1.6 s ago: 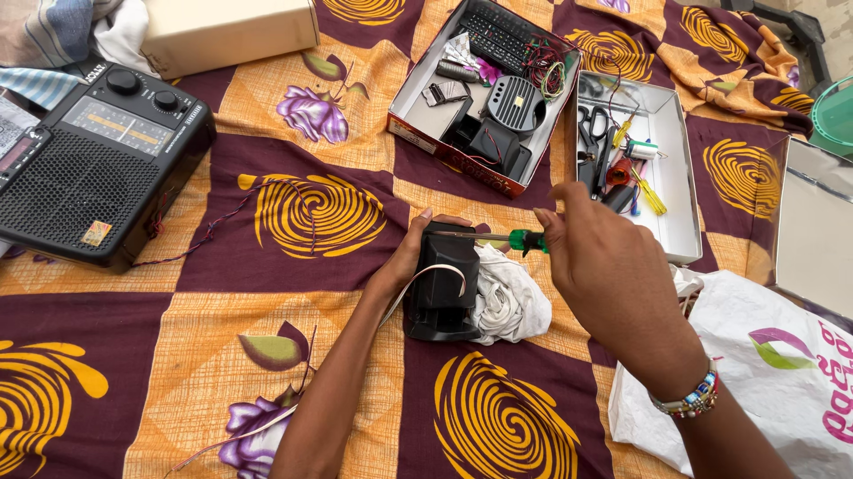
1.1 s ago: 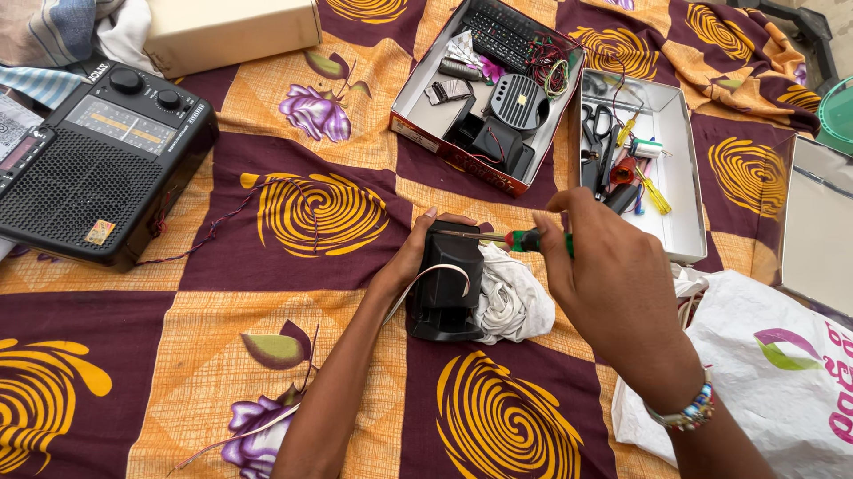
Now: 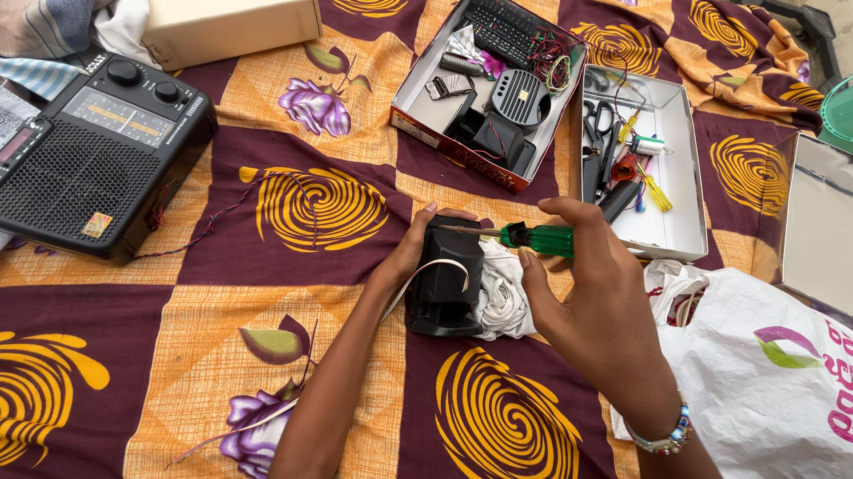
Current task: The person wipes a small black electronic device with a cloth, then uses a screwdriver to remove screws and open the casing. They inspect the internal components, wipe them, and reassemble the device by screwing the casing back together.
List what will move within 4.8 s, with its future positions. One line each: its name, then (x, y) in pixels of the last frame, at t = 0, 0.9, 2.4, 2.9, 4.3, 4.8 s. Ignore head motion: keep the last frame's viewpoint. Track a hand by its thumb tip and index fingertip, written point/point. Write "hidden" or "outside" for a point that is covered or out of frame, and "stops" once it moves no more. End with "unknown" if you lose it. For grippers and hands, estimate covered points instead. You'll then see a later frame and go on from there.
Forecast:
green-handled screwdriver: (520, 236) (522, 240) (522, 244) (517, 238) (593, 254) (615, 298)
right hand: (520, 250)/(544, 215) (535, 238)/(549, 205) (534, 238)/(553, 224) (524, 243)/(551, 213) (626, 259)/(649, 254) (643, 309)/(651, 317)

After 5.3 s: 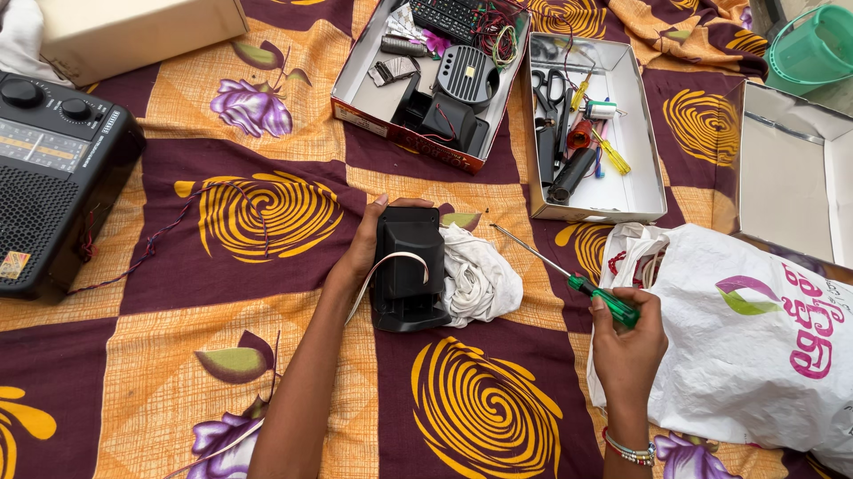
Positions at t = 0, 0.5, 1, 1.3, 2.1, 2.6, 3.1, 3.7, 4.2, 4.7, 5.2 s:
green-handled screwdriver: (581, 285) (574, 309) (567, 270) (577, 309) (526, 352) (514, 349) (489, 335) (482, 334) (495, 325) stops
left hand: (382, 195)/(431, 207) (380, 192)/(429, 206) (378, 193)/(428, 206) (380, 190)/(429, 205) (369, 194)/(425, 196) (371, 195)/(425, 198) (375, 197)/(427, 204) (370, 194)/(425, 200) (364, 195)/(421, 199) stops
right hand: (595, 297)/(612, 292) (600, 351)/(584, 331) (576, 296)/(576, 286) (592, 330)/(613, 323) (540, 379)/(559, 366) (527, 372)/(545, 357) (495, 357)/(499, 334) (495, 354)/(493, 316) (505, 341)/(523, 315) (506, 337)/(512, 303) (506, 351)/(508, 314)

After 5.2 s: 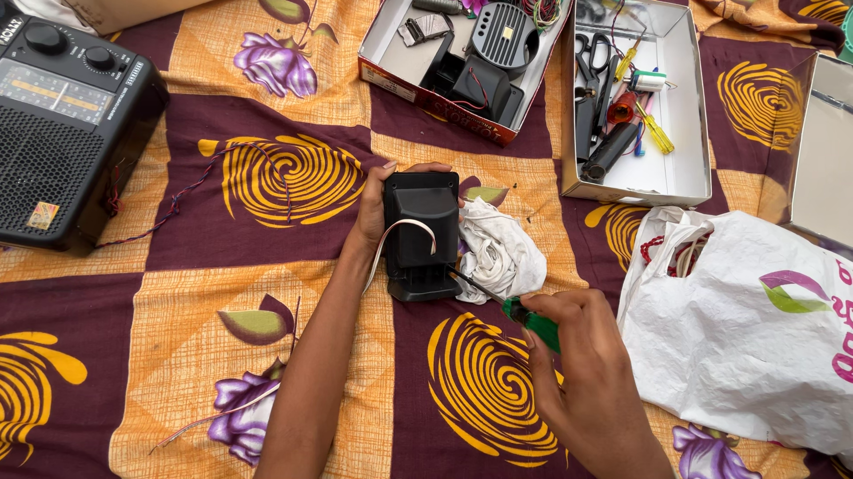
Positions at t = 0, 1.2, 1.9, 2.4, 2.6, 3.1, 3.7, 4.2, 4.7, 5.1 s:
green-handled screwdriver: (516, 309) (524, 307) (513, 310) (518, 309) (523, 306) (520, 310) (521, 308) (534, 309) (543, 312) (599, 316)
right hand: (531, 335)/(537, 297) (547, 319)/(559, 299) (536, 341)/(555, 317) (531, 343)/(544, 315) (542, 327)/(549, 305) (537, 338)/(549, 298) (536, 330)/(547, 304) (555, 320)/(572, 291) (564, 315)/(583, 297) (638, 329)/(659, 322)

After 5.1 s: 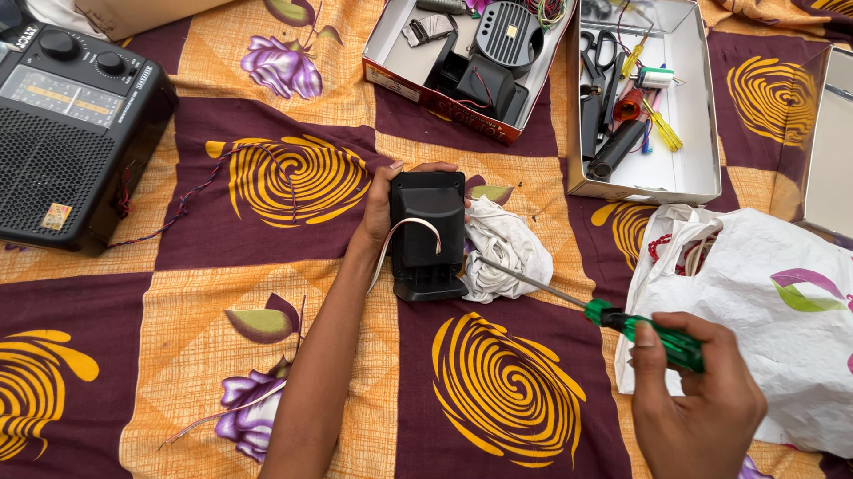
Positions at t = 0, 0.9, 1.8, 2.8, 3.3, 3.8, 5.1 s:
green-handled screwdriver: (604, 314) (647, 310) (481, 339) (451, 325) (448, 313) (452, 314) (468, 312)
right hand: (644, 327)/(665, 320) (672, 337)/(699, 333) (501, 368)/(522, 355) (475, 375)/(457, 332) (479, 356)/(463, 308) (470, 342)/(474, 312) (485, 326)/(513, 300)

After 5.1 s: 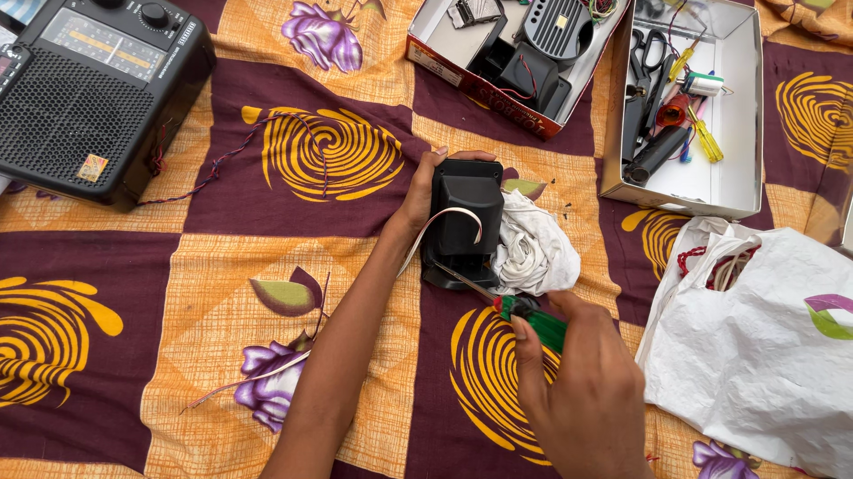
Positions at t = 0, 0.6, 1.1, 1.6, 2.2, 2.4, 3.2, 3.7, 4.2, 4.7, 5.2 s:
green-handled screwdriver: (509, 307) (504, 306) (504, 309) (507, 307) (500, 313) (509, 310) (506, 317) (577, 330) (535, 319) stops
right hand: (525, 323)/(558, 300) (524, 338)/(533, 314) (528, 345)/(544, 311) (517, 337)/(548, 306) (516, 354)/(520, 317) (525, 327)/(544, 302) (519, 337)/(552, 301) (618, 344)/(653, 338) (559, 334)/(585, 331) stops

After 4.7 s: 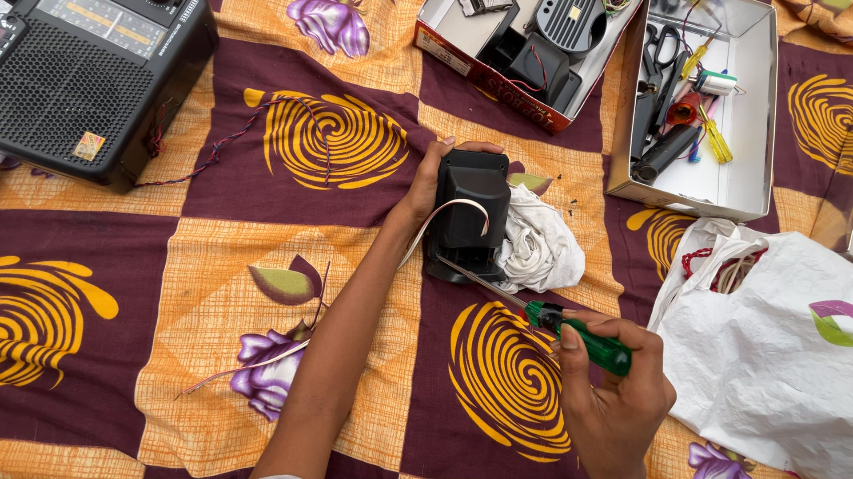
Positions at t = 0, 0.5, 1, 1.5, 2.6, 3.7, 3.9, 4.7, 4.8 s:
green-handled screwdriver: (541, 315) (541, 314) (539, 314) (523, 312) (552, 309) (535, 310) (546, 313) (671, 274) (669, 266)
right hand: (570, 330)/(596, 327) (570, 331)/(596, 328) (566, 329)/(592, 324) (548, 336)/(567, 323) (585, 323)/(610, 326) (569, 323)/(592, 324) (581, 329)/(604, 332) (717, 282)/(719, 296) (712, 277)/(709, 290)

